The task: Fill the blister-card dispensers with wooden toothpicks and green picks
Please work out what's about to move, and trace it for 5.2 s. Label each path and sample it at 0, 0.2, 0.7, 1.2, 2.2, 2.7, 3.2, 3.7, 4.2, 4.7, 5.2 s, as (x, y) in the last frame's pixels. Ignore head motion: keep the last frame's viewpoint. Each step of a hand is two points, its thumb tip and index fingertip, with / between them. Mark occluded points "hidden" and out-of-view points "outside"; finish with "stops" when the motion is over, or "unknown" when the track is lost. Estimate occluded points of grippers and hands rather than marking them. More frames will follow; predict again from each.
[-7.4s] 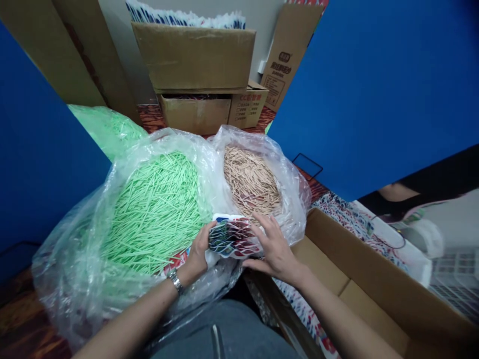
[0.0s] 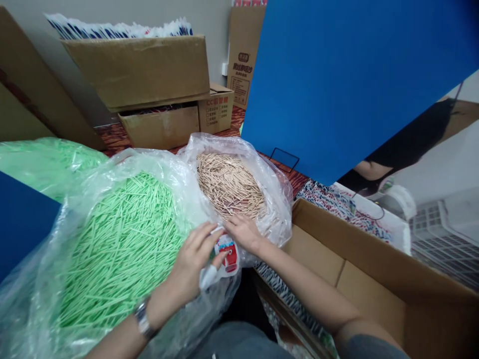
thin stack of red and blue printed packets: (222, 254) (221, 251) (229, 252) (228, 254) (225, 224) stops
right hand: (227, 230)/(226, 226) (224, 234)/(227, 227) (255, 263)/(244, 230) (247, 206)/(243, 206) (246, 229)/(237, 212) (246, 238)/(232, 217) (239, 226)/(227, 211) (229, 210)/(221, 193) (224, 243)/(216, 232) (223, 227)/(215, 223) (220, 219)/(217, 218)

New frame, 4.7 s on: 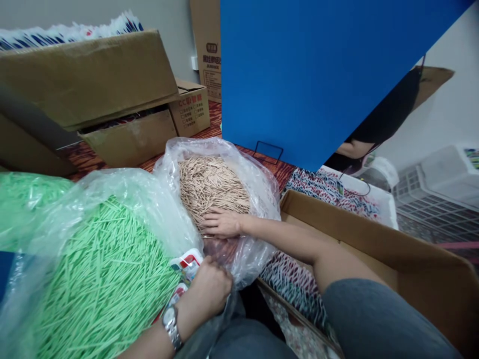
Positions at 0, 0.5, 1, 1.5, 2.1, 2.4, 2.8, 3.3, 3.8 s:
left hand: (225, 286)/(224, 285) (223, 291)/(222, 295) (238, 275)/(235, 261) (275, 272)/(262, 240) (260, 253)/(263, 253) (259, 254)/(262, 251) (258, 251)/(260, 245) (261, 249)/(262, 252) (262, 253)/(262, 254)
right hand: (213, 236)/(205, 233) (209, 228)/(206, 227) (215, 223)/(207, 221) (262, 236)/(266, 235) (267, 232)/(269, 233) (262, 229)/(261, 230) (263, 231)/(262, 232) (257, 226)/(258, 226) (253, 225)/(250, 221)

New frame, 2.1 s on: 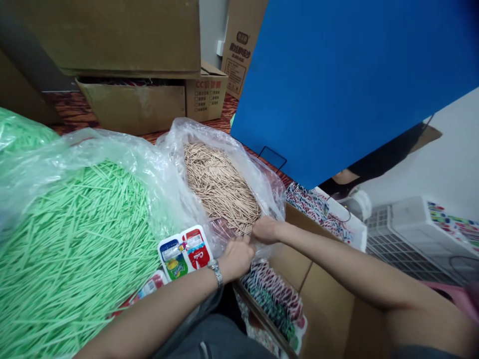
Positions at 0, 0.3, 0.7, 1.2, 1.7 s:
right hand: (257, 236)/(258, 237) (253, 232)/(250, 232) (253, 234)/(251, 235) (249, 228)/(248, 228) (245, 226)/(242, 222)

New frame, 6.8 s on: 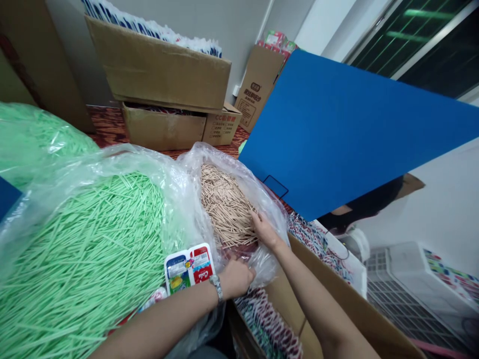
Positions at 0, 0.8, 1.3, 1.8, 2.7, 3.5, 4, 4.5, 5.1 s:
left hand: (247, 279)/(248, 277) (243, 283)/(243, 280) (252, 254)/(245, 254) (232, 210)/(231, 201) (226, 284)/(228, 279) (223, 291)/(225, 291) (234, 294)/(232, 278) (234, 286)/(238, 289) (232, 291)/(237, 292)
right hand: (255, 220)/(250, 210) (230, 228)/(231, 211) (231, 225)/(233, 206) (240, 221)/(247, 211) (227, 256)/(223, 232) (212, 240)/(208, 223) (231, 241)/(226, 224) (253, 255)/(252, 254) (241, 249)/(233, 244)

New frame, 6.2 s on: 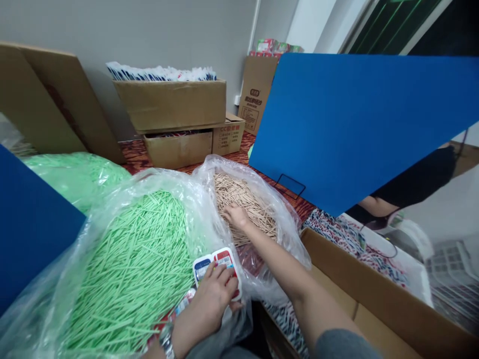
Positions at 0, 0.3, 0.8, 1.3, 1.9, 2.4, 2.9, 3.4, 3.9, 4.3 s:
left hand: (241, 304)/(238, 287) (214, 316)/(216, 301) (230, 319)/(224, 291) (231, 310)/(224, 283) (209, 274)/(184, 242) (215, 277)/(211, 282) (216, 286)/(212, 284) (227, 292)/(224, 288) stops
right hand: (222, 215)/(224, 213) (238, 212)/(239, 207) (219, 262)/(218, 249) (222, 246)/(225, 247) (216, 243)/(219, 251) (210, 257)/(213, 260) (261, 235)/(258, 229) (271, 233)/(267, 234) (273, 231)/(268, 231) (273, 222)/(269, 220)

